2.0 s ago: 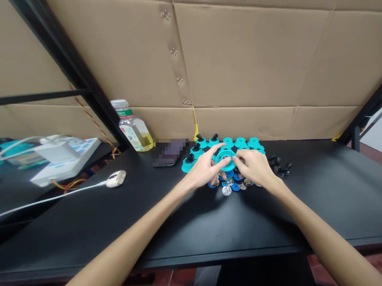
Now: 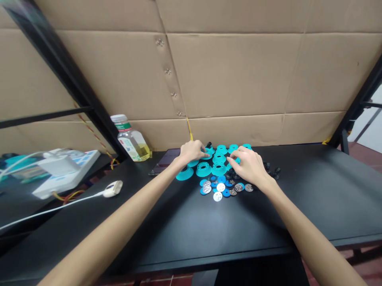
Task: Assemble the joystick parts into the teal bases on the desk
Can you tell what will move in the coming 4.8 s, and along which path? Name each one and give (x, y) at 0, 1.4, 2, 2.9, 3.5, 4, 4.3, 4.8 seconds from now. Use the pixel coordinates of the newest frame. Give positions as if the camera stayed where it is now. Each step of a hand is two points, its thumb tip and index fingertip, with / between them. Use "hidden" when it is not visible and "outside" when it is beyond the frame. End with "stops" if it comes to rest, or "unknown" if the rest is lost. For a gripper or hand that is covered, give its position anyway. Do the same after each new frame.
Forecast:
teal plastic base: (208, 150) (209, 149) (219, 160) (208, 168) (208, 169) (211, 170) stops
black joystick knob: (209, 145) (210, 143) (225, 151) (213, 166) (213, 167) (219, 168) stops
left hand: (211, 155)/(206, 152) (203, 162)/(199, 174) (214, 167)/(212, 155) (214, 170)/(216, 159) (210, 170)/(214, 161) (214, 173)/(220, 163) (219, 176)/(219, 164) (219, 175)/(218, 164)
right hand: (230, 158)/(232, 162) (208, 143)/(210, 142) (227, 153)/(226, 151) (216, 165)/(225, 174) (216, 164)/(226, 174) (219, 171)/(219, 167) (223, 170)/(214, 166) (223, 171)/(215, 169)

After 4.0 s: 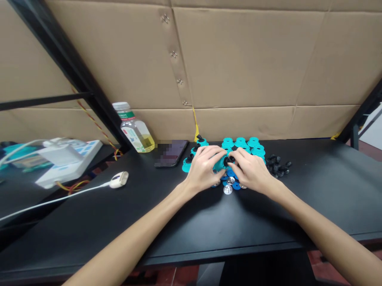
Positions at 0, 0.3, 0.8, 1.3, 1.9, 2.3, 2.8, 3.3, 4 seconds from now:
left hand: (224, 165)/(231, 155) (229, 168)/(230, 156) (229, 167)/(228, 156) (231, 167)/(229, 155) (231, 168)/(227, 155) (234, 171)/(231, 159) (231, 168)/(230, 156) (229, 166)/(232, 155) (232, 168)/(229, 158)
right hand: (231, 163)/(229, 159) (234, 162)/(225, 158) (235, 163)/(225, 161) (236, 162)/(227, 163) (233, 161)/(229, 160) (242, 162)/(231, 162) (244, 158)/(232, 157) (234, 158)/(232, 161) (233, 159)/(235, 165)

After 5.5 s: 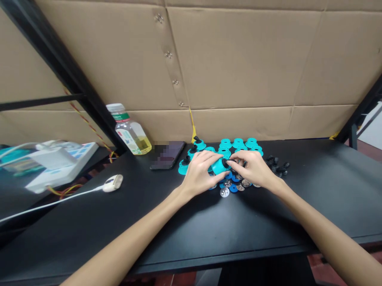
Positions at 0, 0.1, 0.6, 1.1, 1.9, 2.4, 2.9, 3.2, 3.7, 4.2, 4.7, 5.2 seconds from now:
black joystick knob: (226, 162) (225, 162) (227, 163) (226, 162) (225, 159) (225, 162) (225, 163) (225, 163) (245, 148) (252, 166) hidden hidden
right hand: (229, 162)/(229, 163) (231, 162)/(229, 163) (229, 161)/(230, 163) (236, 162)/(227, 166) (231, 163)/(226, 159) (231, 165)/(223, 160) (228, 161)/(225, 161) (227, 161)/(229, 160) (242, 151)/(242, 143) (250, 171)/(251, 169) (252, 173)/(251, 169) (255, 171)/(252, 171)

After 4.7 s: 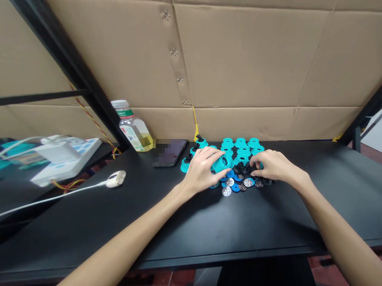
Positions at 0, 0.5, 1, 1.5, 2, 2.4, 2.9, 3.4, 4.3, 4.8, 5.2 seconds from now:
teal plastic base: (223, 163) (222, 163) (223, 164) (223, 163) (223, 164) (222, 164) (221, 164) (228, 173) (227, 176) (230, 165) (231, 159)
left hand: (229, 169)/(227, 155) (230, 169)/(227, 155) (231, 170)/(229, 156) (231, 169)/(229, 156) (231, 169)/(228, 156) (231, 170)/(229, 156) (232, 167)/(227, 154) (234, 164)/(235, 166) (228, 176)/(235, 171) (232, 160)/(231, 154) (234, 164)/(232, 155)
right hand: (254, 172)/(253, 169) (258, 171)/(255, 171) (257, 175)/(257, 173) (251, 171)/(256, 175) (254, 172)/(255, 174) (253, 172)/(254, 171) (243, 170)/(246, 166) (238, 166)/(245, 175) (236, 171)/(243, 179) (240, 159)/(244, 169) (238, 158)/(238, 151)

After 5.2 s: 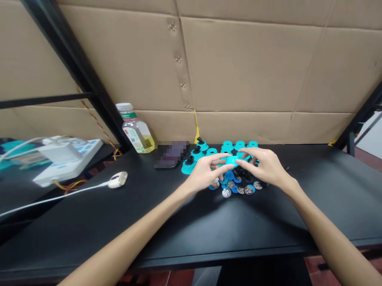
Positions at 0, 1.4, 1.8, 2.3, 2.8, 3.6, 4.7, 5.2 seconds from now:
teal plastic base: (232, 161) (214, 145) stops
teal base with black knob: (189, 165) (189, 168) (209, 161) (223, 161) (219, 159) (220, 159) (216, 176) (215, 164)
left hand: (235, 166)/(232, 157) (194, 165)/(193, 162) (212, 153)/(209, 153) (220, 158)/(221, 153) (224, 165)/(220, 151) (227, 166)/(224, 151) (218, 183)/(224, 169) (224, 172)/(222, 157)
right hand: (238, 161)/(238, 154) (215, 138)/(220, 138) (217, 164)/(218, 157) (222, 167)/(221, 155) (222, 158)/(224, 154) (224, 151)/(233, 162) (221, 172)/(229, 177) (225, 159)/(238, 171)

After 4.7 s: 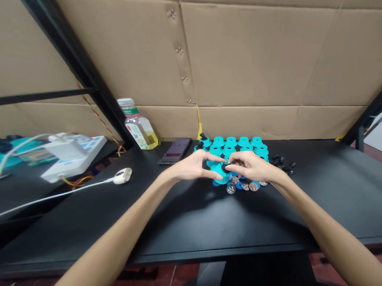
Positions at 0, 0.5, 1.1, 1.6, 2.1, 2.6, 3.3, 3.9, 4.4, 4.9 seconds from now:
teal base with black knob: (220, 172) (219, 160) (223, 161) (224, 165) (226, 165) (222, 161) (221, 157) (225, 162) (234, 162) (234, 160)
left hand: (222, 179)/(228, 164) (228, 168)/(226, 153) (232, 168)/(226, 156) (234, 173)/(228, 158) (236, 174)/(230, 159) (232, 169)/(229, 153) (227, 160)/(226, 149) (233, 168)/(231, 153) (245, 166)/(240, 151) (237, 162)/(236, 149)
right hand: (225, 168)/(233, 173) (229, 155)/(243, 167) (227, 152)/(240, 163) (230, 159)/(237, 162) (232, 162)/(236, 164) (230, 159)/(232, 158) (233, 157)/(234, 160) (235, 155)/(230, 155) (238, 150)/(241, 153) (243, 156)/(234, 149)

